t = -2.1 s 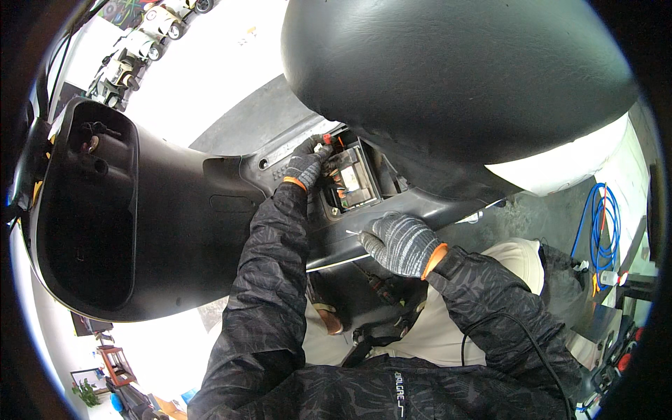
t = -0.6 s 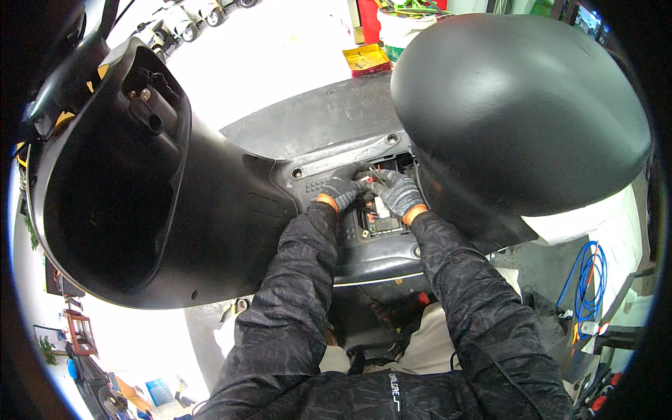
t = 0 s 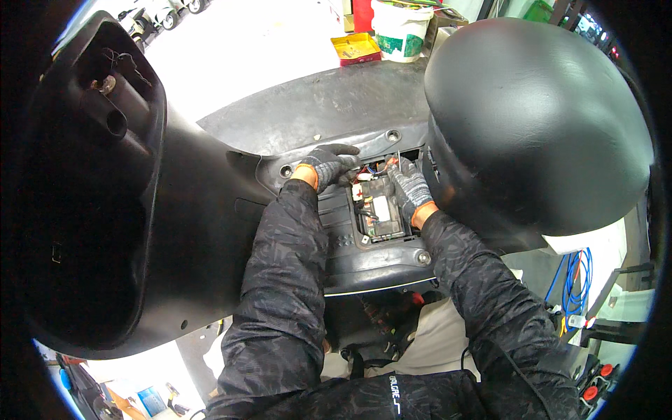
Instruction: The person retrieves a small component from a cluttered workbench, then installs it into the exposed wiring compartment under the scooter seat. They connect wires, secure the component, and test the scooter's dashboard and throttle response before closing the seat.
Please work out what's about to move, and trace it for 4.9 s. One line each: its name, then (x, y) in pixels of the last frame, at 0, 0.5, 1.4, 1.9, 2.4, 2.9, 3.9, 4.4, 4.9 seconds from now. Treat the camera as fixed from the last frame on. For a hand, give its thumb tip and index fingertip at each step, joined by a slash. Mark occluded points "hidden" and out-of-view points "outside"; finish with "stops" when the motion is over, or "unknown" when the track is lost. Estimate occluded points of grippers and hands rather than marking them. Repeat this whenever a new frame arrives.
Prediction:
white wire connector: (364, 176) (353, 162) (377, 159) (377, 161) (378, 162) (378, 165) hidden hidden hidden
left hand: (355, 161)/(358, 154) (347, 154)/(352, 147) (374, 162)/(376, 154) (371, 163)/(375, 157) (371, 166)/(373, 160) (372, 171)/(374, 164) (203, 58)/(198, 54) (167, 84)/(162, 82) (171, 82)/(168, 82)
right hand: (390, 166)/(385, 165) (386, 176)/(387, 170) (382, 174)/(385, 168) (382, 173)/(383, 169) (380, 173)/(381, 170) (381, 172)/(383, 170) (369, 161)/(378, 155) (355, 159)/(363, 149) (360, 164)/(363, 162)

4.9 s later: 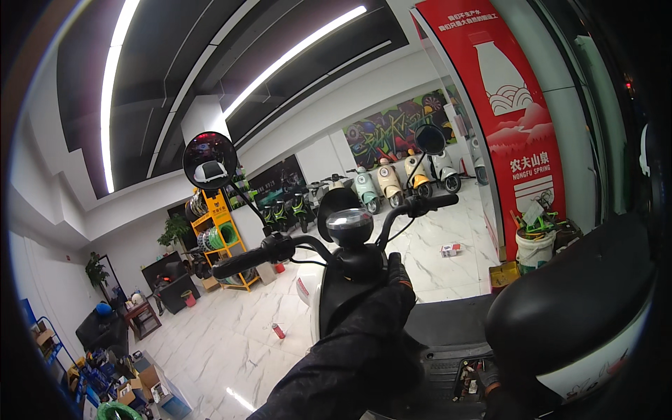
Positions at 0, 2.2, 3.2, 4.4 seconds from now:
black and white electric scooter: (436, 352) (425, 348) (456, 356) (460, 385)
left hand: (395, 288)/(392, 285) (224, 273)/(222, 256) (264, 327)/(259, 317) (465, 242)/(451, 249)
right hand: (478, 365)/(481, 365) (555, 257)/(556, 249) (539, 296)/(552, 299) (541, 297)/(549, 297)

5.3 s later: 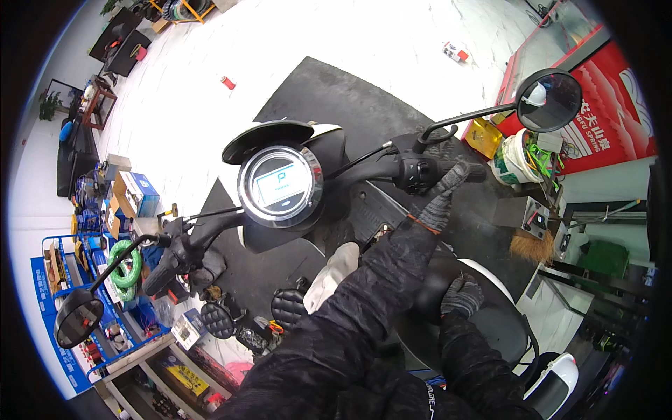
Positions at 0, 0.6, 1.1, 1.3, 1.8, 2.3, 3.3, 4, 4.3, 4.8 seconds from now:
left hand: (455, 168)/(451, 151) (454, 169)/(445, 153) (428, 167)/(421, 159) (450, 182)/(449, 173) (466, 178)/(463, 169) (468, 187)/(467, 163) (468, 190)/(467, 165) (470, 190)/(470, 165) (466, 187)/(463, 162) (463, 185)/(453, 162)

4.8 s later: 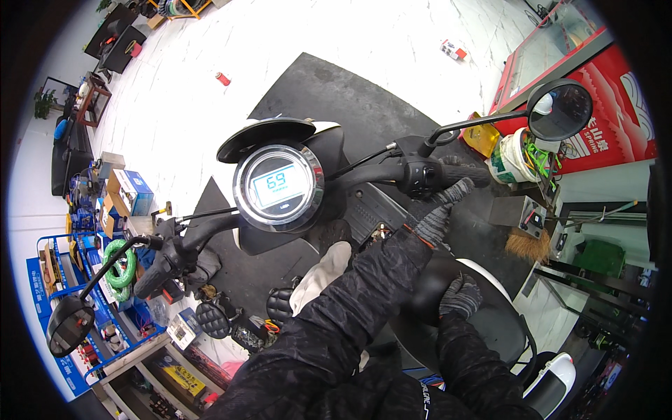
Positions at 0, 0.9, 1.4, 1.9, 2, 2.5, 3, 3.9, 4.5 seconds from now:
black and white electric scooter: (371, 220) (368, 225) (369, 225) (376, 236) (375, 236) (375, 237) (370, 236) (374, 244) (382, 272)
left hand: (465, 186)/(455, 162) (438, 202)/(453, 169) (445, 206)/(453, 191) (477, 309)/(481, 299) (478, 326)/(482, 312) (471, 316)/(475, 303) (468, 312)/(474, 300) (180, 281)/(138, 251) (179, 220)/(173, 196)
right hand: (458, 277)/(465, 276) (458, 279)/(465, 276) (459, 279)/(465, 277) (459, 281)/(467, 277) (461, 283)/(469, 279) (464, 288)/(472, 283) (464, 288)/(471, 283) (456, 268)/(460, 270) (473, 233)/(473, 228)

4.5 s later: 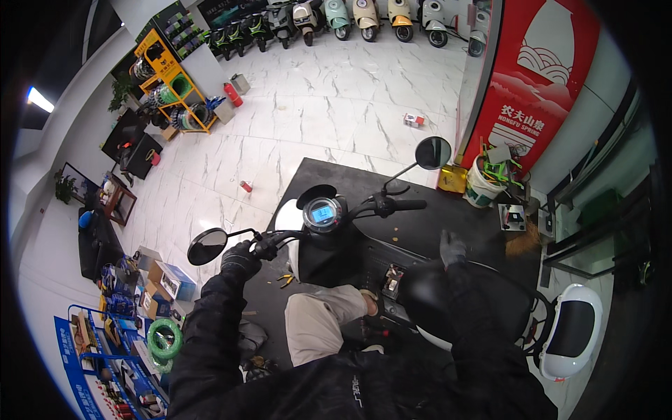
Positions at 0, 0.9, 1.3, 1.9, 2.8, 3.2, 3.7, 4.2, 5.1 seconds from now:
right hand: (444, 235)/(445, 234) (399, 202)/(401, 203) (401, 199)/(402, 200) (406, 195)/(414, 201) (406, 194)/(414, 200) (403, 192)/(412, 198) (401, 203)/(403, 203) (402, 204)/(401, 200) (405, 203)/(400, 198)

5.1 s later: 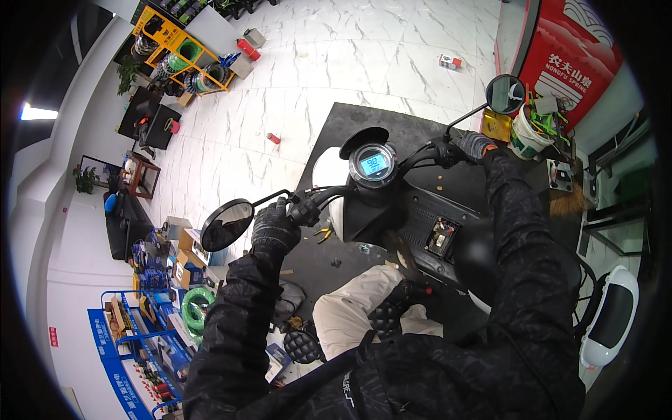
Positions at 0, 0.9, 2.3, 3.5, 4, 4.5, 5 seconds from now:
right hand: (459, 150)/(453, 145) (458, 150)/(453, 144) (461, 150)/(454, 143) (457, 144)/(457, 141) (464, 141)/(472, 148) stops

